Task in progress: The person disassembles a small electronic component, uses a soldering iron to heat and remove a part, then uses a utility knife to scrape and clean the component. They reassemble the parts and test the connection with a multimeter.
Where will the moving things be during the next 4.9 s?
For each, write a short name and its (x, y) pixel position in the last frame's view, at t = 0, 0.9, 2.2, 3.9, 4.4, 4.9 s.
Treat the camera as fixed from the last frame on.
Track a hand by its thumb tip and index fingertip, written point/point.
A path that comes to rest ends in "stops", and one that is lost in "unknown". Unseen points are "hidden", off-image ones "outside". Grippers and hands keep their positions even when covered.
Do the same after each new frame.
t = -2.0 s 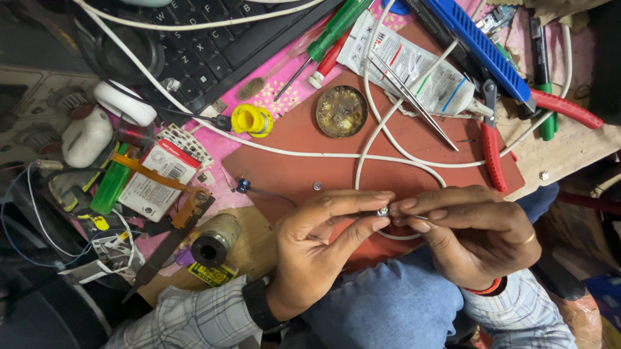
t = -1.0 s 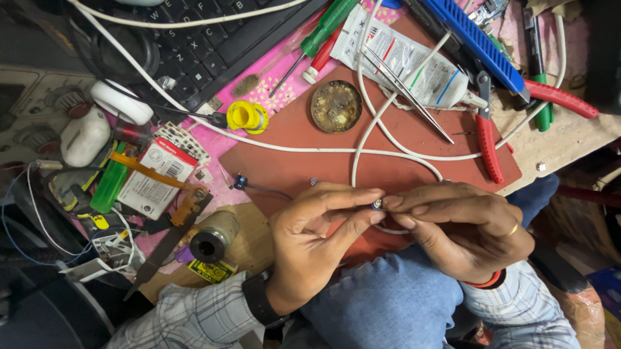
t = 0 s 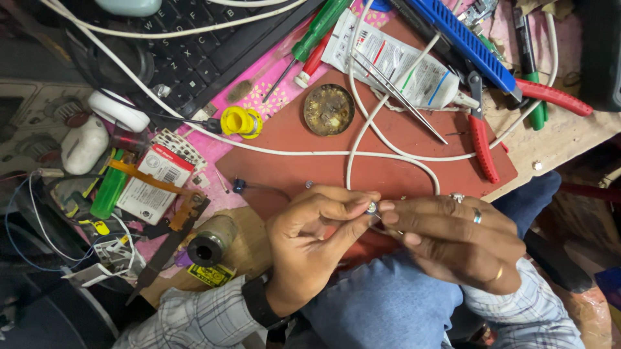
small metal earbud component: (372, 207) (381, 214) (391, 216) (398, 229) stops
thin metal pin tool: (386, 224) (404, 222) (416, 217) hidden hidden hidden
left hand: (368, 220)/(362, 210) (379, 227)/(378, 204) (376, 217)/(380, 214) (390, 234)/(398, 220) stops
right hand: (394, 228)/(424, 235) (413, 223)/(440, 218) (420, 218)/(446, 220) unknown

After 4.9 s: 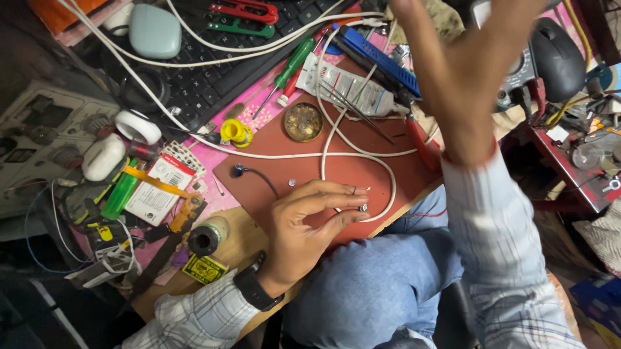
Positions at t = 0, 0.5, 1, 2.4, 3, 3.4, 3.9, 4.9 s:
thin metal pin tool: hidden hidden hidden (378, 223) (379, 221) (376, 215) (372, 212) (377, 211)
left hand: (358, 215)/(362, 200) (362, 219)/(363, 204) (360, 218)/(363, 203) (359, 224)/(357, 209) (353, 222)/(356, 213) (348, 218)/(350, 221) (347, 221)/(350, 221) (346, 218)/(348, 217)
right hand: (418, 39)/(463, 5) (372, 197)/(367, 187) (405, 187)/(418, 181) (387, 219)/(407, 213) (383, 219)/(406, 215) (378, 219)/(400, 213) (384, 209)/(401, 207) (389, 211)/(407, 210)

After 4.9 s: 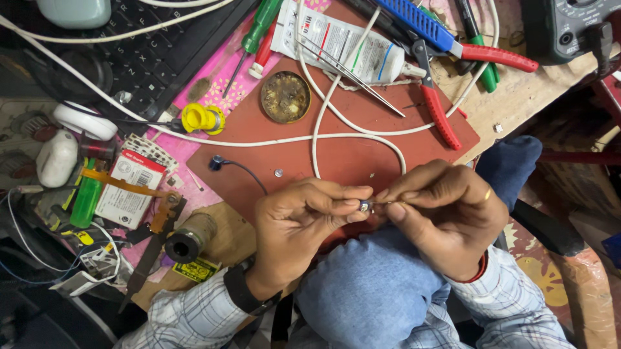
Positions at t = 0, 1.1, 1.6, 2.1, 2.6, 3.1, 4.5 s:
small metal earbud component: (365, 207) (358, 202) (355, 198) (369, 231) (367, 228) (368, 230) hidden
blue utility knife: (412, 17) (412, 17) outside (465, 287) (462, 291) (460, 284) (465, 285)
left hand: (347, 210)/(348, 209) (355, 210)/(358, 189) (351, 210)/(354, 193) (366, 243)/(364, 225) (365, 241)/(361, 220) (364, 240)/(365, 222) (349, 232)/(356, 222)
right hand: (397, 203)/(420, 202) (403, 165)/(414, 146) (440, 36)/(448, 1) (442, 265)/(476, 248) (411, 253)/(423, 246) (412, 256)/(412, 241) (394, 253)/(399, 244)

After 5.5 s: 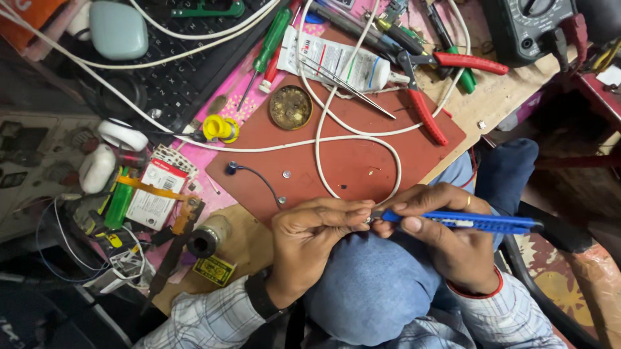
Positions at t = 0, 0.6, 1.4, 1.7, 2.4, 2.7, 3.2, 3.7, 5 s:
blue utility knife: (460, 221) (450, 204) (444, 198) (452, 206) (440, 194) (448, 202) (463, 234) (460, 215) (431, 189)
right hand: (410, 221)/(403, 213) (411, 212)/(407, 202) (411, 210)/(403, 200) (416, 213)/(410, 200) (419, 199)/(406, 192) (418, 208)/(408, 198) (408, 228)/(405, 214) (406, 218)/(400, 207) (412, 198)/(397, 194)

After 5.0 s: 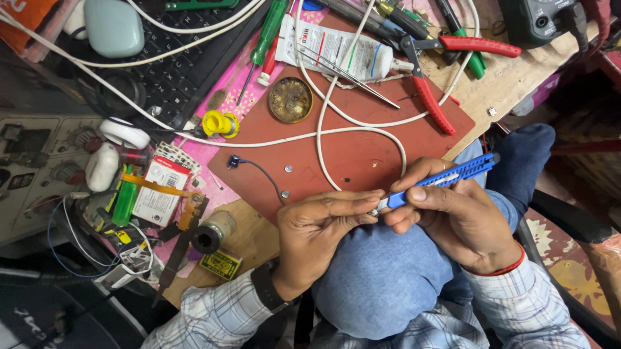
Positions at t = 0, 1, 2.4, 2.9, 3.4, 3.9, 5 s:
small metal earbud component: (375, 211) (374, 208) (373, 209) (375, 213) (374, 209) (372, 206) (362, 203)
blue utility knife: (439, 180) (453, 193) (469, 215) (472, 219) (471, 225) (472, 236) (435, 262)
left hand: (364, 215)/(373, 200) (363, 214)/(372, 194) (365, 216)/(362, 205) (363, 217)/(370, 204) (360, 213)/(370, 199) (359, 210)/(369, 194) (355, 208)/(360, 194)
right hand: (419, 190)/(403, 186) (425, 199)/(412, 190) (424, 219)/(417, 202) (426, 225)/(418, 205) (422, 227)/(414, 210) (415, 230)/(414, 216) (390, 243)/(390, 230)

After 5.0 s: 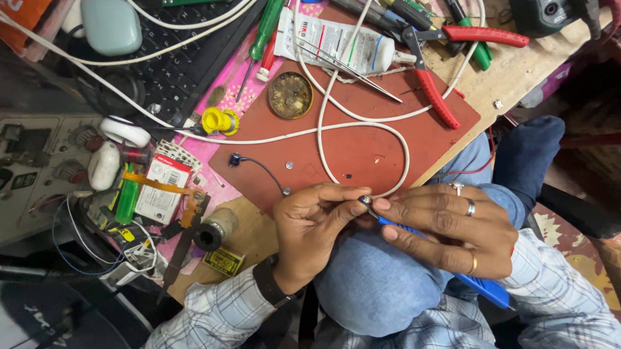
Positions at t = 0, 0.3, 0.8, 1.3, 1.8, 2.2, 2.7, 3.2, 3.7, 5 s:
blue utility knife: (439, 260) (433, 257) (454, 256) (471, 217) (471, 219) (472, 218) (473, 225) (448, 253) (429, 248) (450, 248)
right hand: (392, 240)/(393, 227) (387, 236)/(389, 228) (383, 234)/(389, 219) (417, 227)/(411, 208) (412, 230)/(410, 212) (416, 233)/(412, 213) (413, 232)/(410, 215) (391, 221)/(399, 215) (384, 225)/(399, 224) (390, 230)/(398, 221)

